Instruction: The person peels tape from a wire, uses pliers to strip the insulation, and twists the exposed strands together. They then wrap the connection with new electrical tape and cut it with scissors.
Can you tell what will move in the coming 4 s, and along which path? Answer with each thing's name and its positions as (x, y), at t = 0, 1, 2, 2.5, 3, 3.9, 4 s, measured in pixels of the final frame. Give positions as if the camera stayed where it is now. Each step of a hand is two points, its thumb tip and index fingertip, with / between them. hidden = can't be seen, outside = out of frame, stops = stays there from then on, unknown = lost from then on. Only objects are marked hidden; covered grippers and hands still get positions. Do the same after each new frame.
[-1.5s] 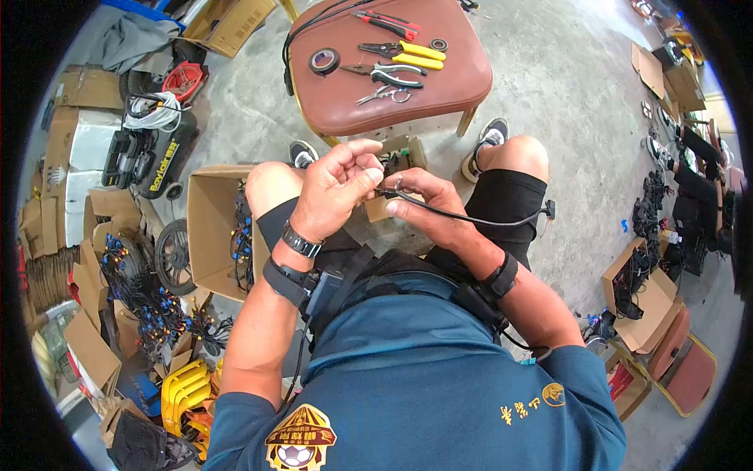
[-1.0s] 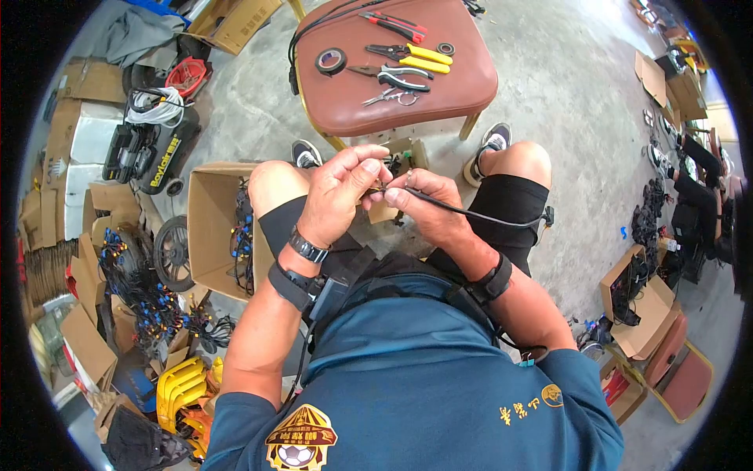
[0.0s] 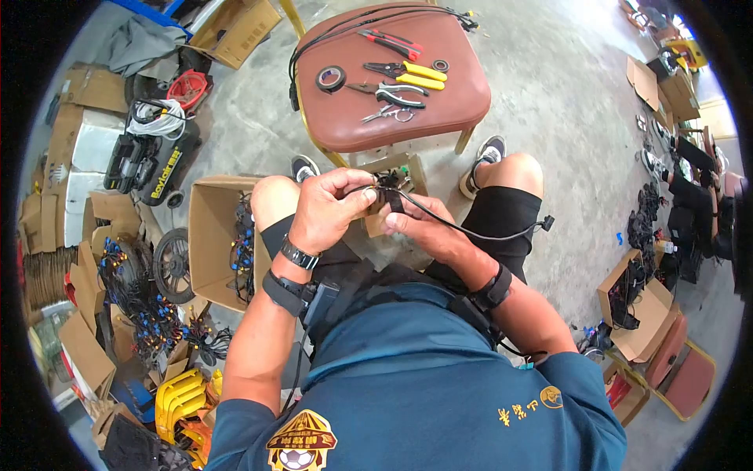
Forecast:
black cable with connector: (398, 192) (396, 190) (401, 201) (403, 199) (401, 200) (412, 226) (415, 229)
strip of black electrical tape: (393, 200) (389, 204) (393, 208) (389, 217) (377, 222) (410, 175) (415, 187)
left hand: (373, 196)/(375, 181) (376, 192)/(378, 182) (385, 203)/(388, 193) (383, 198)/(386, 188) (382, 199)/(388, 189) (398, 231)/(392, 223) (400, 232)/(394, 224)
right hand: (389, 218)/(381, 216) (390, 202)/(380, 203) (386, 226)/(379, 228) (381, 232)/(370, 238) (375, 237)/(360, 244) (404, 89)/(391, 92) (410, 113)/(401, 115)

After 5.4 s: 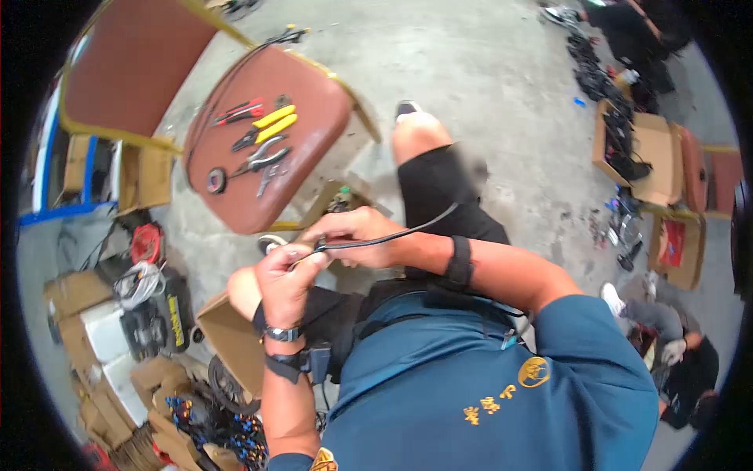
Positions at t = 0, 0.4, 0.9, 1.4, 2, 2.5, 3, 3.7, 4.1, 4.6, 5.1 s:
black cable with connector: (333, 246) (334, 256) (331, 259) (320, 257) (308, 266) (313, 267) (329, 268) (326, 285) (322, 283) (321, 271) (321, 272)
strip of black electrical tape: (320, 245) (321, 257) (321, 267) (316, 287) (309, 274) hidden hidden hidden hidden hidden hidden
left hand: (320, 257)/(314, 256) (318, 273)/(309, 265) (312, 270)/(305, 267) (304, 268)/(295, 264) (304, 276)/(293, 270) (311, 277)/(295, 260) (319, 274)/(312, 265) (321, 291)/(297, 278) (338, 302)/(311, 277) (318, 278)/(321, 264) (322, 278)/(321, 270)
right hand: (327, 256)/(312, 243) (321, 257)/(308, 256) (322, 280)/(331, 286) (356, 318)/(344, 296) (315, 268)/(300, 255) (317, 266)/(292, 251) (330, 272)/(304, 254) (337, 283)/(313, 261) (340, 288)/(315, 274) (284, 124)/(272, 120) (268, 156)/(252, 151)

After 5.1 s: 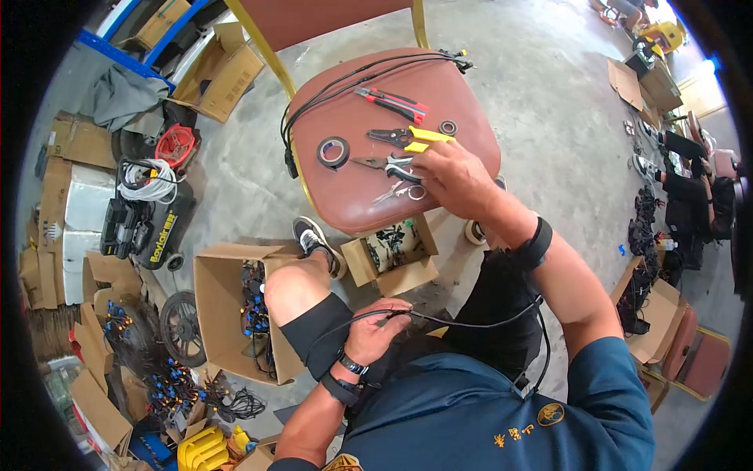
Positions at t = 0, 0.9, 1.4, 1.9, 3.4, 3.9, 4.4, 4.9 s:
black cable with connector: (408, 312) (408, 316) (409, 291) (409, 300) (405, 287) stops
small silver scissors: (399, 192) (403, 196) (459, 324) (427, 416) (432, 319) (414, 304) stops
left hand: (407, 319)/(408, 309) (399, 323)/(405, 317) (408, 303)/(414, 302) (402, 314)/(408, 307) (397, 305)/(402, 309) stops
right hand: (430, 179)/(417, 163) (425, 196)/(415, 187) (460, 331)/(445, 316) (442, 432)/(417, 424) (438, 336)/(429, 316) (426, 323)/(413, 306) stops

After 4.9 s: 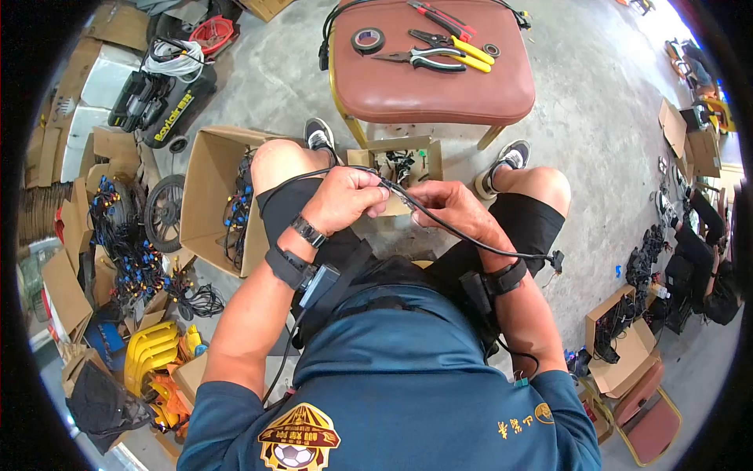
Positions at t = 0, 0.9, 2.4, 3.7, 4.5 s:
black cable with connector: (397, 188) (400, 209) (378, 262) stops
strip of black electrical tape: hidden hidden (439, 2) (411, 51) (412, 47)
small silver scissors: (406, 199) (408, 194) (486, 91) (487, 79) (487, 79)
left hand: (384, 194)/(384, 203) (385, 219)/(388, 222) outside outside outside
right hand: (415, 221)/(401, 200) (421, 213)/(412, 201) (506, 106)/(500, 91) (497, 119)/(496, 111) (505, 146)/(505, 132)

